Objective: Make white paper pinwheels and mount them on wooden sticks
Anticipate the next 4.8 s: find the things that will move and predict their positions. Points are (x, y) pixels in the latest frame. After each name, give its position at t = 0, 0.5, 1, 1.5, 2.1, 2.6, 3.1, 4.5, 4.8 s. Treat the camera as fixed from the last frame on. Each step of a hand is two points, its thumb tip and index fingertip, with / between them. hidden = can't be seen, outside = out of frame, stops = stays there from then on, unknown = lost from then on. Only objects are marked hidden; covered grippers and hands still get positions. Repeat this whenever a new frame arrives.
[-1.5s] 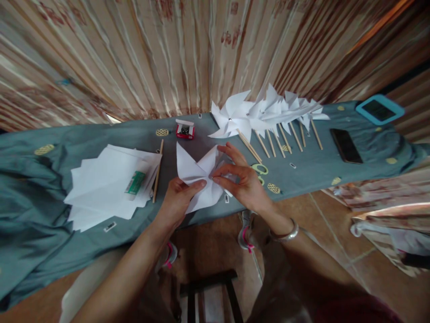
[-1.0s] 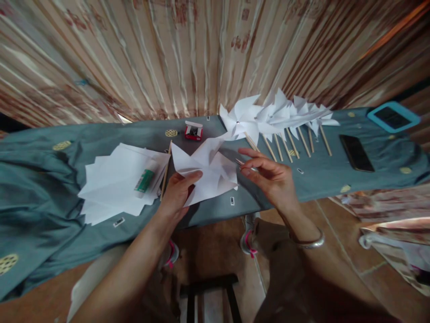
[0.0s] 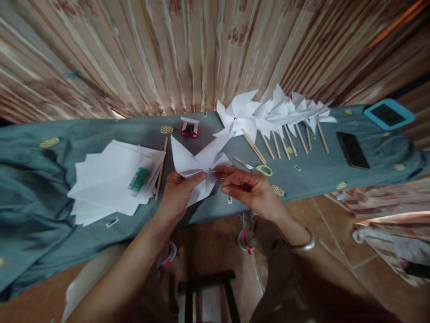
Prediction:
white paper pinwheel: (203, 169) (201, 170) (200, 168) (208, 169) (208, 167) (210, 168) stops
left hand: (209, 174)/(206, 167) (210, 175)/(203, 167) (206, 170)/(199, 162) (217, 174)/(210, 165) (216, 174)/(210, 165) (220, 178)/(214, 167) (219, 178)/(213, 166) (217, 179)/(214, 173) (216, 178)/(215, 174)
right hand: (222, 192)/(221, 190) (217, 196)/(215, 196) (219, 193)/(217, 195) (222, 176)/(221, 176) (223, 178)/(219, 178) (222, 176)/(216, 175) (223, 175)/(218, 175) stops

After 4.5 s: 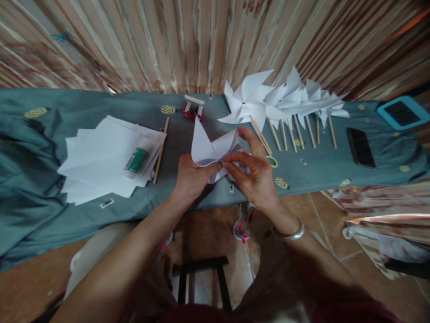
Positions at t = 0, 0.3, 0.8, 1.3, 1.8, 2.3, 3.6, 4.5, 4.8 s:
right hand: (227, 163)/(223, 164) (226, 163)/(223, 164) (225, 164)/(223, 164) (225, 164)/(223, 164) (223, 161)/(221, 162) (223, 161)/(222, 162) (222, 159)/(237, 129) (222, 159)/(236, 129) (222, 159)/(234, 131)

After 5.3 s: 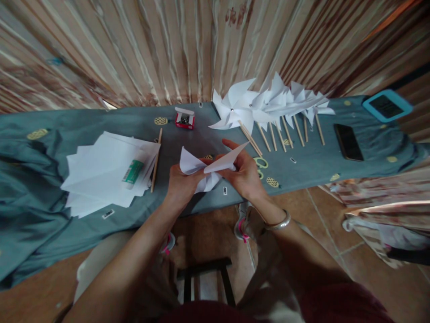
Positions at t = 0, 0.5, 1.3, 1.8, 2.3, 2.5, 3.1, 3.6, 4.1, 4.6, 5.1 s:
right hand: (212, 167)/(221, 139) (212, 168)/(219, 143) (212, 168)/(217, 148) stops

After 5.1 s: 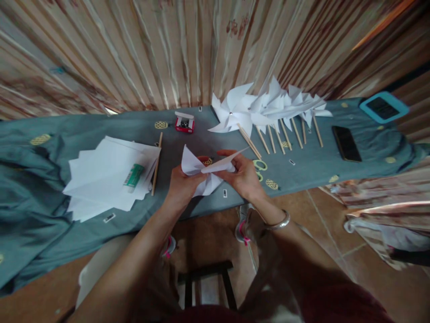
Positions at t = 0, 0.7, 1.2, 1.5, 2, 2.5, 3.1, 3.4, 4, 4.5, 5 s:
white paper pinwheel: (208, 170) (204, 171) (233, 158) (239, 163) (239, 167) (249, 160) (242, 153) (245, 153) (248, 157) (242, 161) (240, 159)
wooden stick: (157, 164) (157, 164) (157, 164) (155, 164) (158, 163) (194, 193) (184, 186) (206, 201) (191, 169) (199, 169) (192, 196)
left hand: (212, 173)/(207, 160) (208, 175)/(205, 164) (185, 163)/(182, 149) (160, 144)/(160, 134) (171, 138)/(170, 134) (206, 158)/(203, 162) (194, 154)/(193, 151) (219, 171)/(217, 170) (194, 166)/(194, 164) (202, 167)/(200, 167) (204, 163)/(203, 168)
right hand: (212, 171)/(215, 155) (210, 173)/(211, 159) (236, 157)/(236, 151) (245, 159)/(239, 153) (245, 164)/(239, 156) (248, 159)/(242, 153) (236, 152)/(228, 146) (239, 152)/(233, 145) (241, 154)/(234, 147) (235, 159)/(231, 152) (233, 159)/(228, 153)

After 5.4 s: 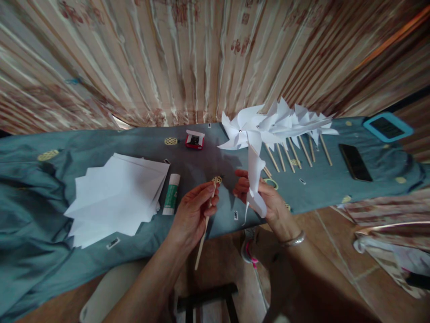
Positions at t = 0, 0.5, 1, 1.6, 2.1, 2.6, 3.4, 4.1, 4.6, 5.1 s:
white paper pinwheel: (255, 181) (255, 180) (255, 180) (255, 180) (256, 190) (227, 205) (233, 236) (236, 231) (232, 233) (232, 233)
wooden stick: (205, 227) (204, 228) (202, 228) (201, 228) (221, 191) (226, 198) (235, 211) stops
left hand: (220, 189)/(217, 187) (220, 189)/(219, 184) (220, 188)/(221, 191) (220, 190)/(221, 185) (224, 192)/(225, 189) (234, 202)/(230, 204) (236, 214)/(236, 218) (241, 215)/(238, 213) stops
right hand: (247, 183)/(240, 172) (248, 182)/(242, 173) (248, 181)/(238, 172) (248, 181)/(240, 173) (255, 189)/(248, 181) (234, 209)/(237, 188) (248, 234)/(241, 221) (255, 227)/(247, 218) (251, 232)/(244, 218) (248, 228)/(243, 219)

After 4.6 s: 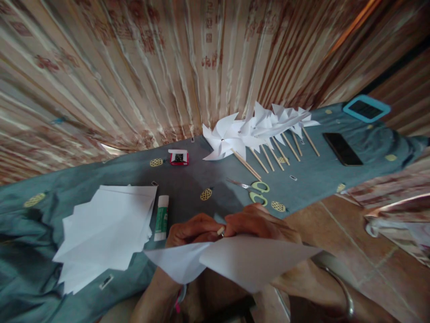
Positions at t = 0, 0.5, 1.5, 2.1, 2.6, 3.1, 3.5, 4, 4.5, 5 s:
white paper pinwheel: (216, 256) (217, 256) (217, 256) (218, 256) (218, 259) (213, 266) (217, 255) (221, 260) (214, 268) (214, 276)
wooden stick: (220, 231) (221, 231) (221, 231) (220, 232) (214, 218) (203, 212) (214, 219) (222, 229) (225, 229) (224, 235)
left hand: (227, 235)/(224, 231) (226, 236)/(224, 230) (223, 236)/(223, 234) (223, 238)/(224, 235) (216, 223)/(219, 222) (208, 216)/(208, 214) (220, 223)/(216, 228) (226, 235)/(226, 242) (224, 237)/(229, 235) (225, 245)/(226, 244)
right hand: (236, 251)/(226, 238) (234, 247)/(226, 238) (234, 251)/(226, 237) (240, 251)/(231, 240) (238, 249)/(230, 246) (232, 256)/(222, 246) (237, 245)/(227, 231) (237, 248)/(228, 235) (237, 263)/(226, 244) (242, 268)/(224, 247)

